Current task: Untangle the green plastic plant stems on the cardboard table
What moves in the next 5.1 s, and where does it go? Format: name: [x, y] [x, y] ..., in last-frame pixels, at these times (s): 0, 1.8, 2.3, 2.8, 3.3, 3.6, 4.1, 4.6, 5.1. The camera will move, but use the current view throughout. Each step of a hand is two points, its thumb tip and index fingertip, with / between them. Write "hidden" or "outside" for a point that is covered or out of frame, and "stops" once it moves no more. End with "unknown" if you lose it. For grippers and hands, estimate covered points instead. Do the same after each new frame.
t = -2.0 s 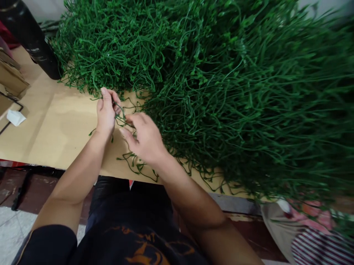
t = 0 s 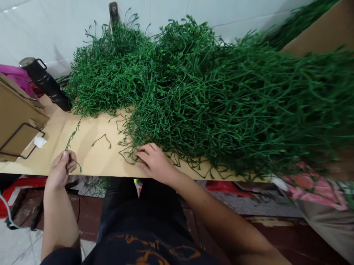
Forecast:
branched green plastic plant stem: hidden hidden hidden [103, 92] [104, 130] [122, 133] [119, 128] [120, 121] [112, 123]
left hand: [72, 150]/[74, 158] [32, 174]/[31, 178] [106, 93]/[99, 81] [91, 99]/[92, 98] [98, 138]/[96, 136] [120, 147]/[120, 142] [105, 138]/[108, 137] [119, 108]/[121, 110] [117, 113]/[115, 111]
right hand: [137, 162]/[135, 156] [143, 144]/[139, 145] [141, 147]/[136, 148] [139, 150]/[136, 152] [140, 148]/[135, 149] [130, 148]/[130, 141] [132, 145]/[130, 147] [132, 148]/[131, 150] [135, 140]/[132, 141]

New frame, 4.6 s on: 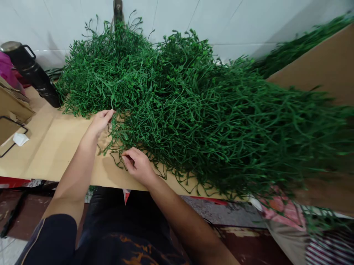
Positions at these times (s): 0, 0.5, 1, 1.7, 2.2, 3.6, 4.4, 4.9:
branched green plastic plant stem: [113, 125] [105, 129] [108, 127] [105, 121] [101, 121] [110, 121] [105, 124] [109, 124]
left hand: [114, 112]/[115, 114] [111, 119]/[109, 116] [116, 120]/[115, 120] [101, 113]/[101, 115] [105, 112]/[103, 114] [117, 116]/[114, 120] [107, 104]/[110, 118] [115, 110]/[116, 118]
right hand: [123, 157]/[122, 159] [127, 149]/[124, 150] [117, 124]/[117, 124] [110, 137]/[117, 145] [152, 116]/[156, 102] [117, 115]/[122, 121] [111, 121]/[115, 115] [118, 122]/[119, 122]

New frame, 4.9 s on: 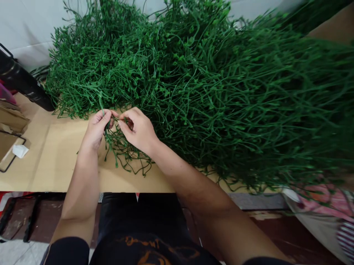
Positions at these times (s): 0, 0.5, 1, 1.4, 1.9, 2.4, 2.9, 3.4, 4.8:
branched green plastic plant stem: [109, 127] [112, 125] [111, 128] [113, 126] [106, 127] [111, 129] [116, 124] [113, 129] [88, 127]
left hand: [113, 109]/[116, 118] [121, 114]/[119, 116] [118, 117]/[116, 118] [119, 113]/[113, 116] [111, 108]/[108, 114] [119, 113]/[115, 116] [123, 110]/[119, 116] [122, 110]/[120, 121] [86, 103]/[90, 113]
right hand: [119, 122]/[120, 122] [117, 123]/[120, 127] [114, 124]/[120, 130] [117, 130]/[127, 136] [149, 117]/[157, 110] [118, 126]/[124, 131] [121, 133]/[132, 135] [128, 116]/[130, 120] [133, 161]/[140, 171]

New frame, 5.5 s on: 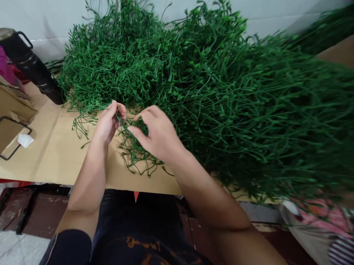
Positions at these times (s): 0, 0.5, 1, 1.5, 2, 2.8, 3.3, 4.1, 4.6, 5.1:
branched green plastic plant stem: [119, 120] [122, 120] [126, 120] [131, 122] [126, 122] [119, 128] [103, 120] [123, 129] stops
left hand: [114, 94]/[123, 112] [106, 94]/[124, 111] [120, 97]/[138, 109] [129, 116]/[137, 112] [128, 105]/[128, 115] [132, 104]/[131, 117] [110, 99]/[109, 110] [136, 115]/[130, 118] [130, 108]/[125, 112] [129, 110]/[126, 116]
right hand: [130, 128]/[134, 123] [131, 112]/[133, 118] [129, 121]/[133, 122] [134, 113]/[139, 119] [133, 122]/[137, 124] [133, 119]/[144, 134] [109, 165]/[128, 173] [128, 125]/[133, 126] [133, 123]/[134, 128] [134, 121]/[130, 126]

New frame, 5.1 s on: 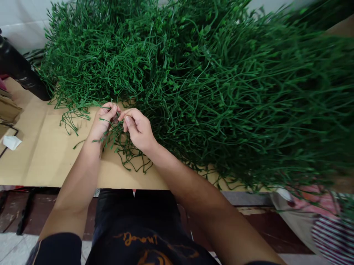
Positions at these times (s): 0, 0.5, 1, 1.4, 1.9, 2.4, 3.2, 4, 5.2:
branched green plastic plant stem: [113, 124] [112, 124] [105, 124] [106, 125] [105, 127] [106, 124] [109, 120] [110, 123] [113, 121]
left hand: [121, 104]/[118, 111] [111, 107]/[110, 110] [104, 100]/[105, 107] [103, 98]/[105, 107] [104, 101]/[106, 109] [109, 101]/[112, 108] [114, 108]/[113, 110] [106, 99]/[109, 111] [120, 107]/[125, 103]
right hand: [125, 117]/[121, 122] [114, 131]/[119, 136] [145, 119]/[147, 125] [128, 123]/[128, 113] [112, 131]/[117, 135] [114, 126]/[116, 127] [113, 120]/[124, 128] [115, 120]/[120, 132] [123, 117]/[122, 114]

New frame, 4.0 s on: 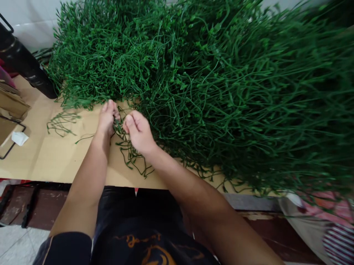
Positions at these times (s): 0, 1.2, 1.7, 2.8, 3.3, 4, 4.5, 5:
branched green plastic plant stem: [115, 121] [117, 119] [118, 119] [106, 119] [112, 117] [113, 119] [109, 118] [106, 120]
left hand: [111, 97]/[114, 110] [125, 105]/[131, 102] [123, 100]/[132, 102] [104, 95]/[110, 105] [105, 93]/[117, 102] [109, 91]/[120, 106] [110, 94]/[113, 109] [101, 90]/[111, 107]
right hand: [121, 118]/[124, 130] [128, 115]/[127, 112] [128, 113]/[130, 117] [101, 155]/[112, 159] [126, 117]/[128, 114] [121, 123]/[124, 128] [109, 149]/[116, 154] [137, 115]/[136, 112]

